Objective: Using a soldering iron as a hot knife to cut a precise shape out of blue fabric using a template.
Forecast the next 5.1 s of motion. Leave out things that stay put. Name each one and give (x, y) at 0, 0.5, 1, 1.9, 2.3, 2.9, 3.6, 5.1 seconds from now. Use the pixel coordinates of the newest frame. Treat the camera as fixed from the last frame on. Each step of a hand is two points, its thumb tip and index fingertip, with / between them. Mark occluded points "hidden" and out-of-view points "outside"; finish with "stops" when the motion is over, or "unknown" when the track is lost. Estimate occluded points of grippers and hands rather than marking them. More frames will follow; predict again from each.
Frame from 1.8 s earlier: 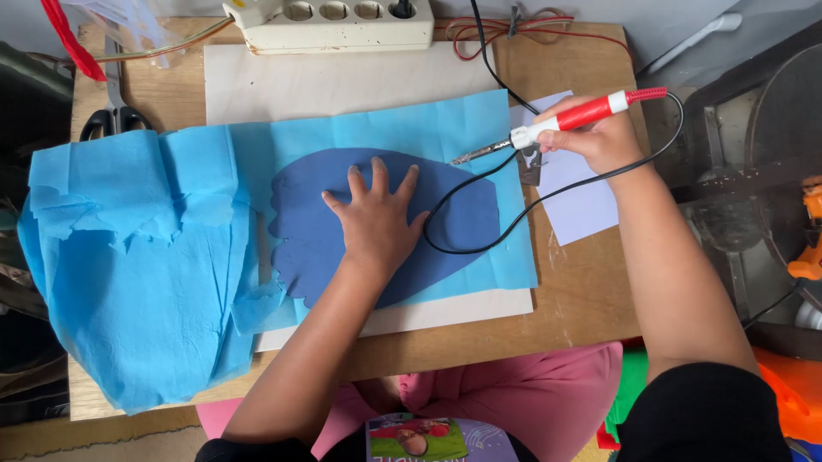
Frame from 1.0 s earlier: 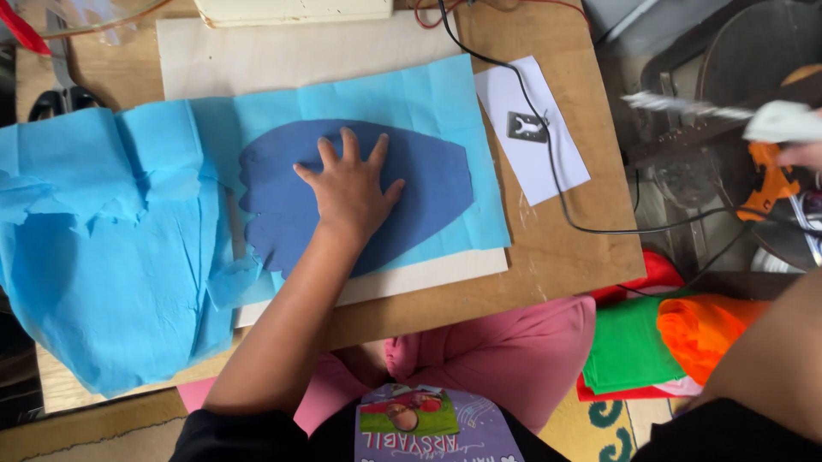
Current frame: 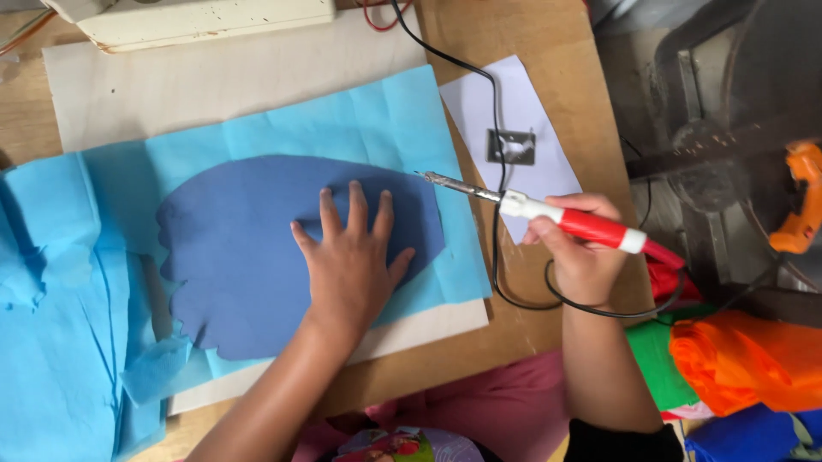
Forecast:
red and white soldering iron: (555, 217) (525, 129) (502, 120) (524, 139) (567, 238) (695, 310) outside (569, 171)
left hand: (407, 252)/(384, 197) (409, 250)/(383, 187) (408, 250)/(382, 186) (408, 252)/(384, 187) (408, 251)/(402, 191) (301, 265)/(315, 245) (238, 303)/(284, 245) (218, 289)/(250, 274)
right hand: (536, 217)/(553, 203) (518, 136)/(518, 126) (497, 126)/(498, 118) (519, 146)/(521, 133) (560, 236)/(582, 229) (677, 326)/(664, 331) (484, 461)/(498, 444) (531, 170)/(549, 169)

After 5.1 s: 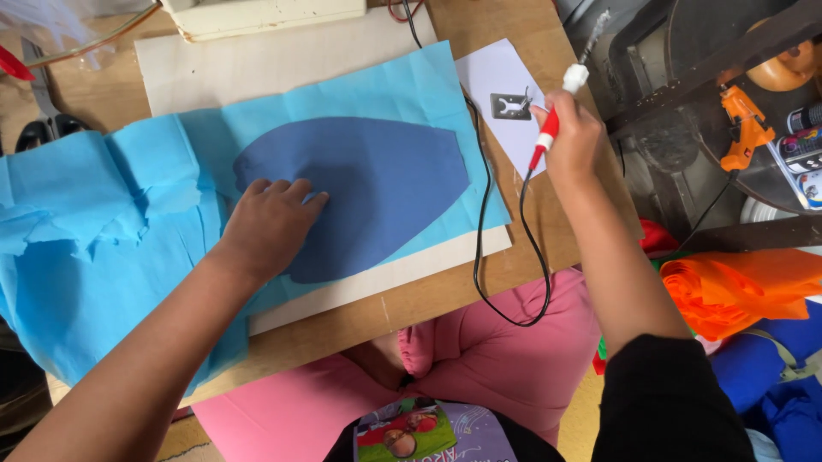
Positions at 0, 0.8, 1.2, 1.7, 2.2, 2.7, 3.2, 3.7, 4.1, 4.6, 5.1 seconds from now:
red and white soldering iron: (561, 103) (550, 87) (518, 126) (507, 129) stops
left hand: (291, 216)/(316, 203) (290, 215)/(319, 200) (288, 215)/(317, 200) (290, 214)/(314, 206) (265, 309)/(259, 268) (259, 303)/(244, 285) (208, 317)/(210, 309) (207, 301)/(204, 294) (200, 316)/(218, 311) (232, 295)/(247, 283) (224, 306)/(237, 304)
right hand: (532, 109)/(546, 104) (529, 113)/(530, 107) (520, 148)/(509, 137) (441, 176)/(407, 153) (311, 246)/(303, 218) stops

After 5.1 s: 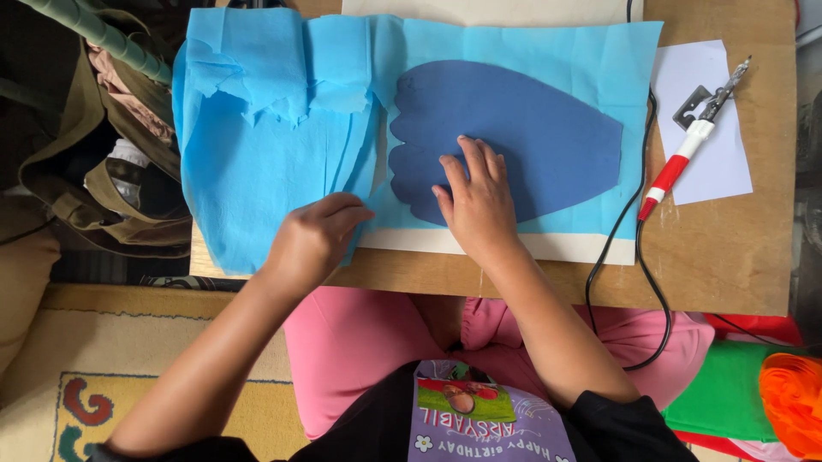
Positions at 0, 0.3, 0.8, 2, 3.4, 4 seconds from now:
red and white soldering iron: (691, 142) (691, 142) (691, 142) (691, 142) (716, 145) outside
left hand: (353, 215)/(364, 218) (349, 214)/(355, 210) (430, 203)/(419, 179) (466, 186)/(429, 130) (526, 163)/(482, 98) (525, 160)/(476, 95)
right hand: (436, 188)/(444, 161) (437, 188)/(445, 162) (438, 189)/(444, 162) (472, 117)/(447, 86) (718, 159)/(705, 140) outside

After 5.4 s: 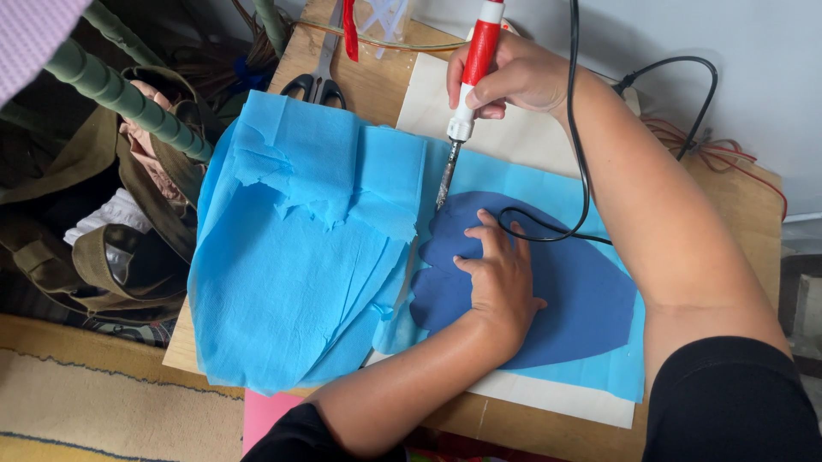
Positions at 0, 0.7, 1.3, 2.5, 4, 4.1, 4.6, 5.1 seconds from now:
red and white soldering iron: (469, 96) (463, 102) (457, 103) (458, 102) (463, 102) (464, 98) (468, 100) (497, 112)
right hand: (466, 105)/(456, 106) (467, 117)/(452, 118) (462, 120)/(446, 123) (463, 114)/(446, 123) (472, 114)/(455, 123) (473, 111)/(456, 119) (477, 114)/(459, 121) (504, 132)/(481, 130)

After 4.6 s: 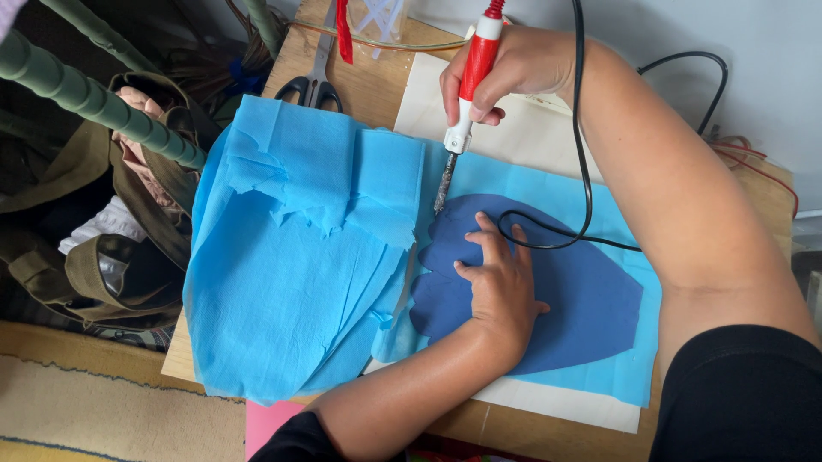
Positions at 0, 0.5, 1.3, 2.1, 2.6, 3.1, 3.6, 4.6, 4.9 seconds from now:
red and white soldering iron: (465, 105) (494, 117) (501, 105) (513, 104) (539, 110) (530, 112) (558, 117) (594, 139) (586, 137)
right hand: (475, 118)/(456, 126) (503, 137)/(479, 134) (505, 109)/(487, 111) (515, 113)/(496, 113) (541, 119)/(519, 117) (532, 122)/(510, 120) (560, 126)/(539, 119) (594, 150)/(579, 133) (583, 148)/(568, 133)

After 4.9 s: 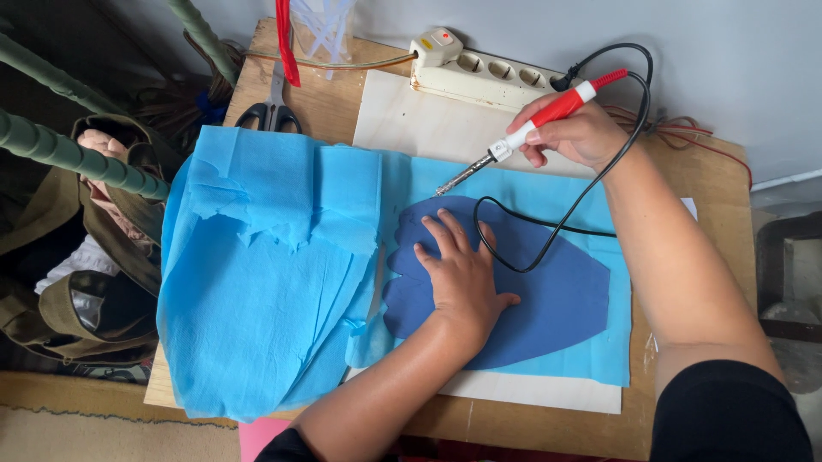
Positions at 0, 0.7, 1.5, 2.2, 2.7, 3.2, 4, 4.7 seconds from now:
red and white soldering iron: (529, 130) (529, 131) (551, 144) (585, 149) (607, 161) (639, 134) (430, 150) (437, 242)
left hand: (520, 309)/(480, 230) (519, 307)/(481, 229) (520, 310)/(476, 220) (520, 311)/(478, 221) (519, 311)/(477, 220) (518, 299)/(462, 224) (511, 299)/(451, 240) (507, 301)/(461, 250)
right hand: (528, 140)/(513, 128) (527, 140)/(512, 127) (551, 154)/(537, 138) (584, 160)/(571, 144) (604, 170)/(591, 155) (636, 147)/(618, 132) (437, 170)/(421, 159) (422, 240)/(429, 235)

